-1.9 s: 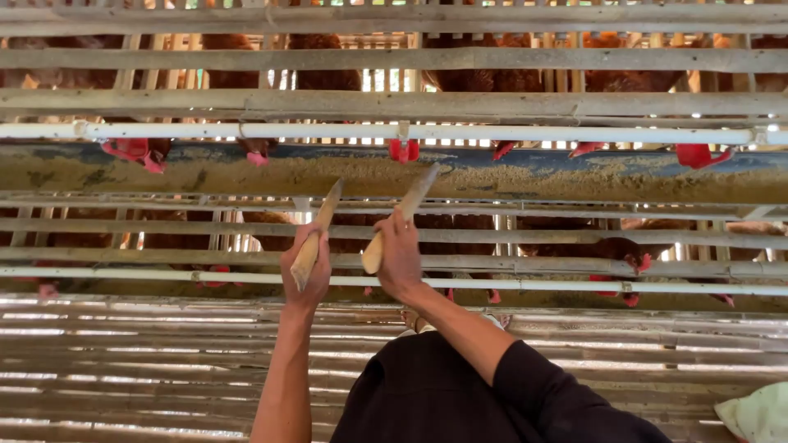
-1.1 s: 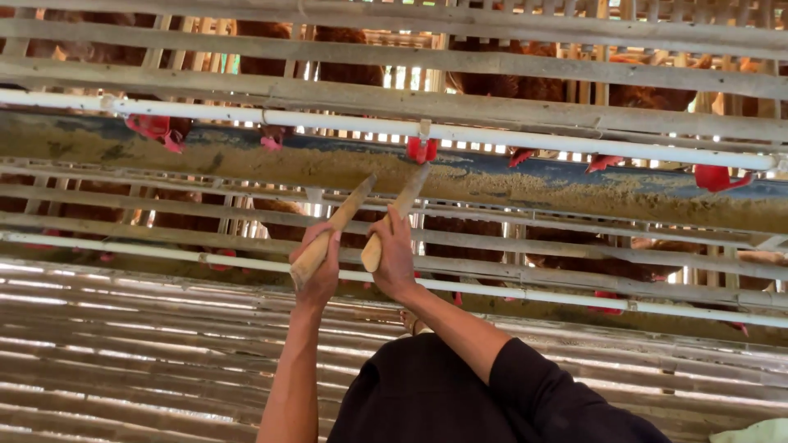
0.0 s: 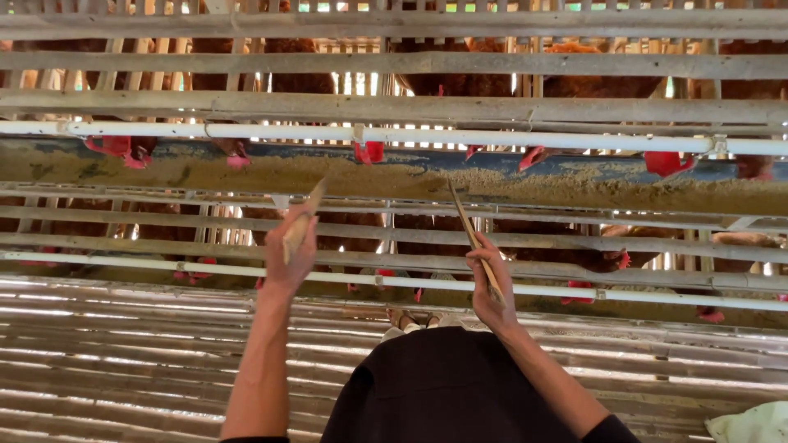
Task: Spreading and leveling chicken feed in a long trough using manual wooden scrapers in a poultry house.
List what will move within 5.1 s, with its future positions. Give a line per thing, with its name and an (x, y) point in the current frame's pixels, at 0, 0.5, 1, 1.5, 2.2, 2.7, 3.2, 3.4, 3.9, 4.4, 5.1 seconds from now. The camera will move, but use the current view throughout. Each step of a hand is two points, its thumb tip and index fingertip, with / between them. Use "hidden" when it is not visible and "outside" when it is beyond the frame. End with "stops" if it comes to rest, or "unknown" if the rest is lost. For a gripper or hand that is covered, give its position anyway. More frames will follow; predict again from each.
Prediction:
wooden scraper: (304, 218) (326, 227) (314, 225) (221, 217) (135, 238) (140, 239) (156, 229) (168, 226) (153, 232) (152, 231) (204, 214)
wooden scraper: (475, 242) (486, 242) (468, 243) (373, 221) (283, 227) (226, 236) (255, 226) (298, 227) (256, 210) (223, 210) (323, 235)
left hand: (321, 216)/(319, 213) (340, 229)/(339, 223) (325, 226)/(325, 224) (234, 224)/(232, 215) (143, 246)/(141, 239) (149, 247)/(145, 239) (162, 233)/(160, 227) (183, 231)/(178, 225) (165, 234)/(159, 229) (164, 235)/(161, 228) (217, 220)/(217, 213)
right hand: (477, 258)/(468, 255) (492, 258)/(478, 252) (470, 256)/(457, 249) (357, 256)/(351, 225) (270, 251)/(266, 242) (216, 255)/(214, 251) (253, 244)/(245, 239) (293, 241)/(284, 235) (256, 219)/(245, 214) (223, 217)/(209, 214) (329, 245)/(320, 237)

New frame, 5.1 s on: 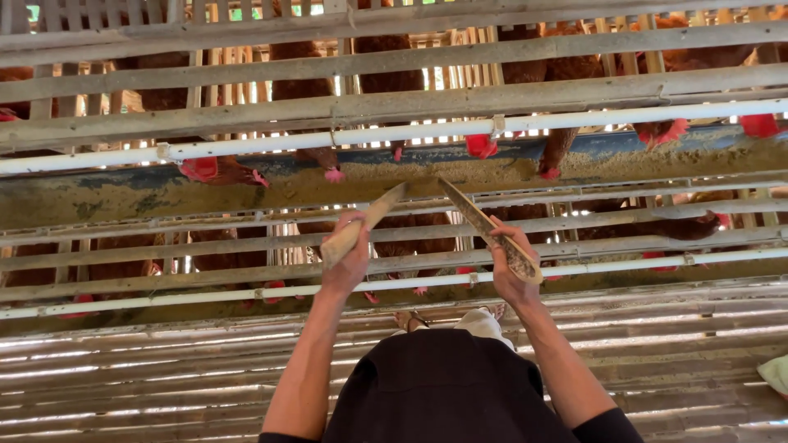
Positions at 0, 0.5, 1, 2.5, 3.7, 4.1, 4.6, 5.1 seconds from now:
wooden scraper: (362, 225) (313, 232) (289, 236) (322, 242) (385, 241) (413, 234) (367, 244) (280, 242)
wooden scraper: (490, 230) (506, 226) (468, 222) (439, 241) (542, 236) (531, 232) (521, 235) (501, 237)
left hand: (375, 229)/(377, 222) (327, 232)/(328, 230) (300, 238)/(302, 231) (331, 245)/(328, 240) (395, 245)/(391, 236) (423, 239)/(420, 230) (377, 247)/(372, 241) (287, 238)/(286, 233)
right hand: (497, 240)/(490, 233) (514, 239)/(506, 231) (465, 243)/(455, 231) (442, 257)/(428, 247) (539, 246)/(528, 237) (539, 250)/(524, 242) (526, 257)/(511, 246) (501, 250)/(492, 235)

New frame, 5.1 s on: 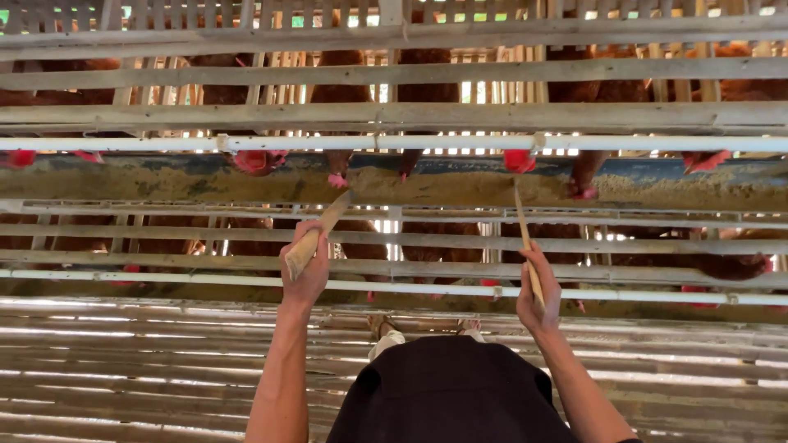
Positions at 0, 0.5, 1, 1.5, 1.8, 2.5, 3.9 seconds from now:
wooden scraper: (316, 234) (311, 224) (251, 224) (213, 236) (213, 247) (229, 226) (250, 246)
wooden scraper: (529, 250) (479, 243) (416, 232) (327, 236) (316, 246) (414, 232) (402, 228)
left hand: (323, 231)/(323, 226) (319, 226)/(318, 222) (265, 223)/(262, 219) (224, 237)/(221, 232) (223, 251)/(218, 243) (243, 229)/(240, 226) (253, 260)/(249, 254)
right hand: (528, 263)/(520, 247) (482, 259)/(475, 244) (416, 246)/(407, 236) (312, 281)/(307, 258) (314, 284)/(306, 259) (416, 240)/(404, 231) (404, 238)/(391, 229)

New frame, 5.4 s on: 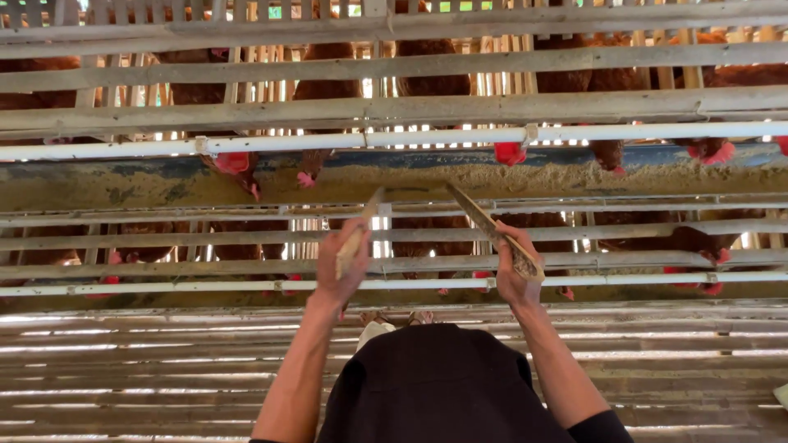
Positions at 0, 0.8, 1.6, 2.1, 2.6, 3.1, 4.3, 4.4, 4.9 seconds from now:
wooden scraper: (357, 231) (280, 224) (203, 226) (165, 255) (169, 254) (194, 239) (195, 243) (188, 248) (173, 263)
wooden scraper: (495, 230) (458, 235) (354, 228) (304, 228) (269, 234) (295, 255) (349, 233) (338, 230) (284, 247)
left hand: (380, 235)/(378, 229) (290, 224)/(290, 217) (214, 227)/(212, 221) (176, 260)/(173, 250) (181, 260)/(176, 251) (201, 245)/(200, 236) (205, 247)/(202, 242) (198, 252)/(195, 247) (184, 270)/(179, 263)
right hand: (509, 238)/(497, 226) (468, 242)/(458, 232) (356, 237)/(344, 226) (306, 231)/(291, 226) (272, 245)/(255, 235) (299, 273)/(284, 261) (348, 245)/(339, 228) (335, 247)/(326, 232) (286, 267)/(269, 247)

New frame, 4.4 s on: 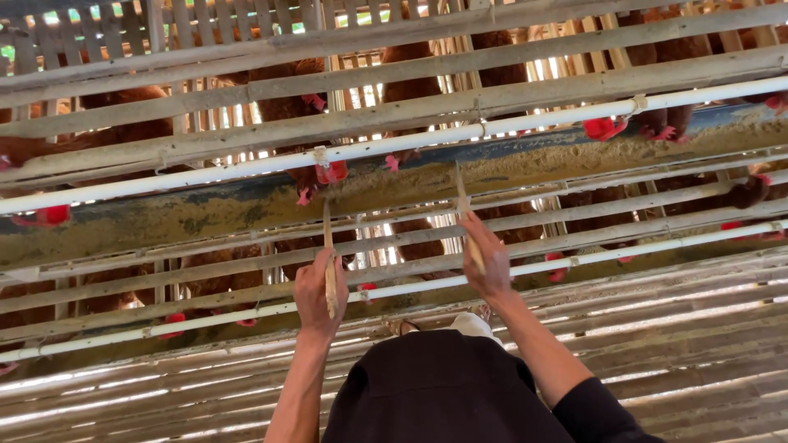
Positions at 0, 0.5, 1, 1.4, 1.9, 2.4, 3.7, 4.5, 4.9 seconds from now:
wooden scraper: (329, 257) (318, 274) (336, 267) (334, 264) (340, 260) (369, 258) (395, 237) (326, 245) (263, 279)
wooden scraper: (468, 219) (425, 243) (477, 243) (466, 228) (472, 217) (493, 212) (565, 210) (515, 208) (387, 235)
left hand: (339, 260)/(335, 255) (329, 280)/(324, 273) (348, 272)/(343, 263) (343, 271)/(340, 262) (351, 263)/(349, 254) (384, 259)/(375, 250) (407, 236)/(407, 228) (332, 248)/(332, 240) (273, 277)/(269, 272)
right hand: (465, 237)/(456, 223) (427, 262)/(410, 245) (473, 253)/(459, 239) (462, 238)/(453, 231) (469, 219)/(459, 218) (501, 217)/(493, 212) (583, 218)/(572, 208) (514, 223)/(502, 211) (372, 267)/(374, 258)

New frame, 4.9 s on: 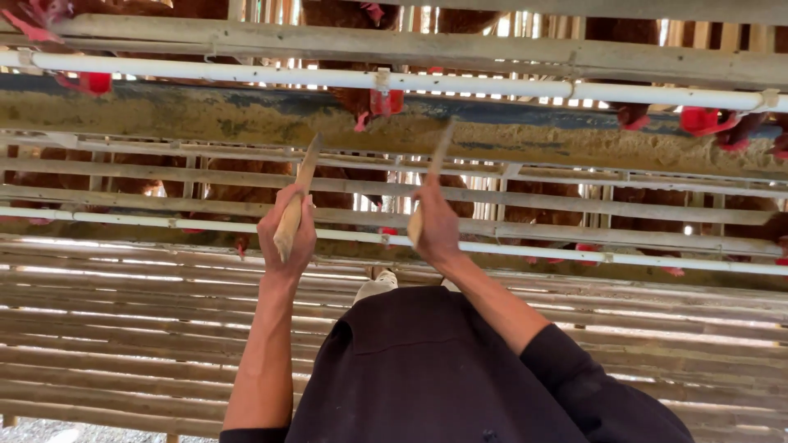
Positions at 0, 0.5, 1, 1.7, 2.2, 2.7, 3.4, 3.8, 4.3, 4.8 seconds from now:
wooden scraper: (298, 197) (256, 214) (261, 199) (262, 197) (268, 189) (321, 171) (319, 176) (218, 167) (234, 175) (215, 195)
wooden scraper: (430, 182) (386, 187) (411, 194) (411, 165) (388, 196) (410, 176) (422, 187) (444, 189) (428, 181) (472, 189)
left hand: (308, 198)/(305, 191) (265, 217)/(259, 209) (271, 207)/(266, 196) (270, 206)/(266, 196) (276, 199)/(269, 189) (330, 179)/(327, 169) (329, 177)/(327, 168) (233, 165)/(228, 158) (246, 177)/(243, 168) (225, 202)/(219, 192)
right hand: (405, 211)/(411, 203) (373, 208)/(369, 205) (400, 207)/(393, 198) (411, 184)/(397, 173) (384, 205)/(371, 201) (414, 181)/(398, 179) (427, 200)/(416, 191) (451, 204)/(440, 194) (422, 191)/(411, 185) (467, 204)/(454, 194)

